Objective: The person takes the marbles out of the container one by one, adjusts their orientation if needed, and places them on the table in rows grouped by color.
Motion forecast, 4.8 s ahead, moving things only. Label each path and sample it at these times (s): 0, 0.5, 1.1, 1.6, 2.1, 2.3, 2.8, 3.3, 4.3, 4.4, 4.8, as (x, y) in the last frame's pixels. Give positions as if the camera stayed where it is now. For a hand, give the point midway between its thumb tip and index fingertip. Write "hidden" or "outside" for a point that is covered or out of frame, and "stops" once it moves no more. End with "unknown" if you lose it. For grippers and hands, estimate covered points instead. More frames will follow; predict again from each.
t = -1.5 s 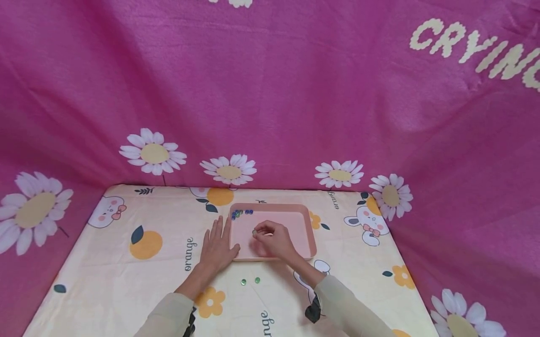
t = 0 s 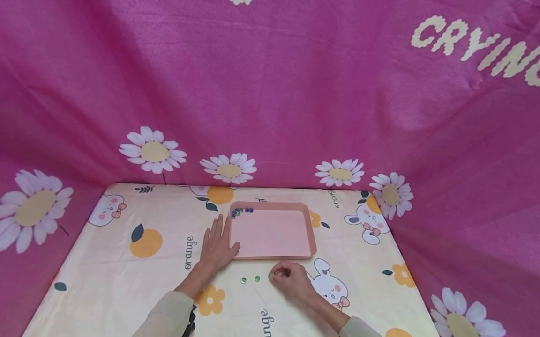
right hand: (274, 271) (273, 273) (273, 273) (273, 273) (268, 253) (264, 239) (252, 222) (246, 220) (244, 214) stops

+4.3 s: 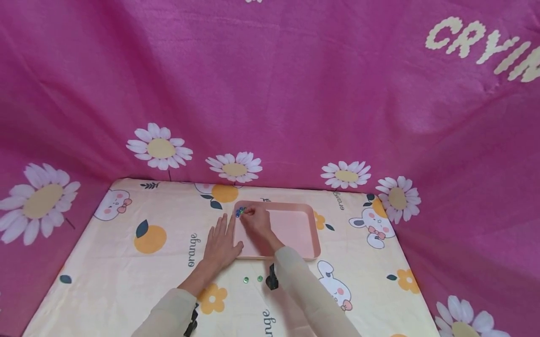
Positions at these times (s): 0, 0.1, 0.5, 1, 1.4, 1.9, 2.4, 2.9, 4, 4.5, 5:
green glass marble: (241, 213) (241, 213) (242, 211) (242, 211) (243, 211) (250, 211) (265, 230) (280, 251) (285, 277) stops
right hand: (248, 213) (248, 212) (247, 212) (248, 212) (249, 212) (255, 213) (268, 227) (283, 248) (287, 273) stops

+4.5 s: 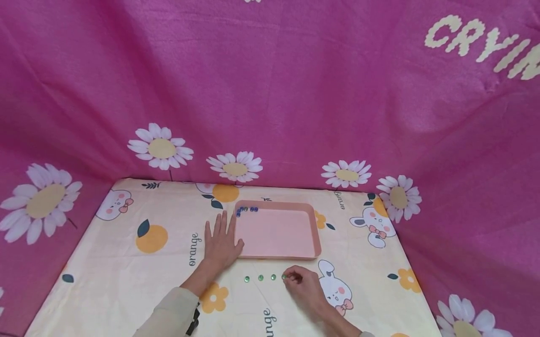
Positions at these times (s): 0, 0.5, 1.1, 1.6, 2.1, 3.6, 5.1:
right hand: (286, 273) (286, 274) (286, 273) (282, 255) (272, 232) (254, 212) (250, 207)

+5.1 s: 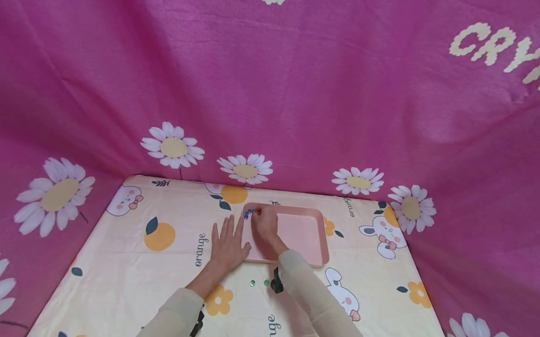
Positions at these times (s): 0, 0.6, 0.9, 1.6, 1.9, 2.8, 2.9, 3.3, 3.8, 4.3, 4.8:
green glass marble: (251, 211) (251, 211) (251, 211) (257, 212) (272, 214) (294, 251) (296, 257) (301, 271) (302, 279) stops
right hand: (258, 210) (258, 210) (258, 210) (263, 211) (275, 212) (295, 247) (297, 254) (302, 269) (302, 275) stops

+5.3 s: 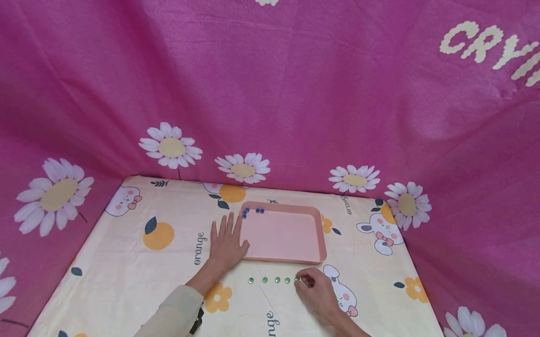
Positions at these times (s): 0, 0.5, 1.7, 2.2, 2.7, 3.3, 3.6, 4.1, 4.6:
right hand: (298, 274) (290, 245) (274, 211) (271, 212) stops

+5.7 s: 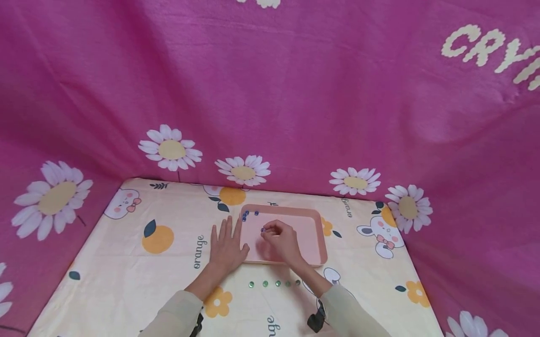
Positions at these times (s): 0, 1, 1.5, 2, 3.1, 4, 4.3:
blue glass marble: (262, 230) (250, 293) (249, 299) stops
right hand: (266, 229) (255, 291) (254, 296) (254, 296) (258, 283) (264, 217) (264, 217)

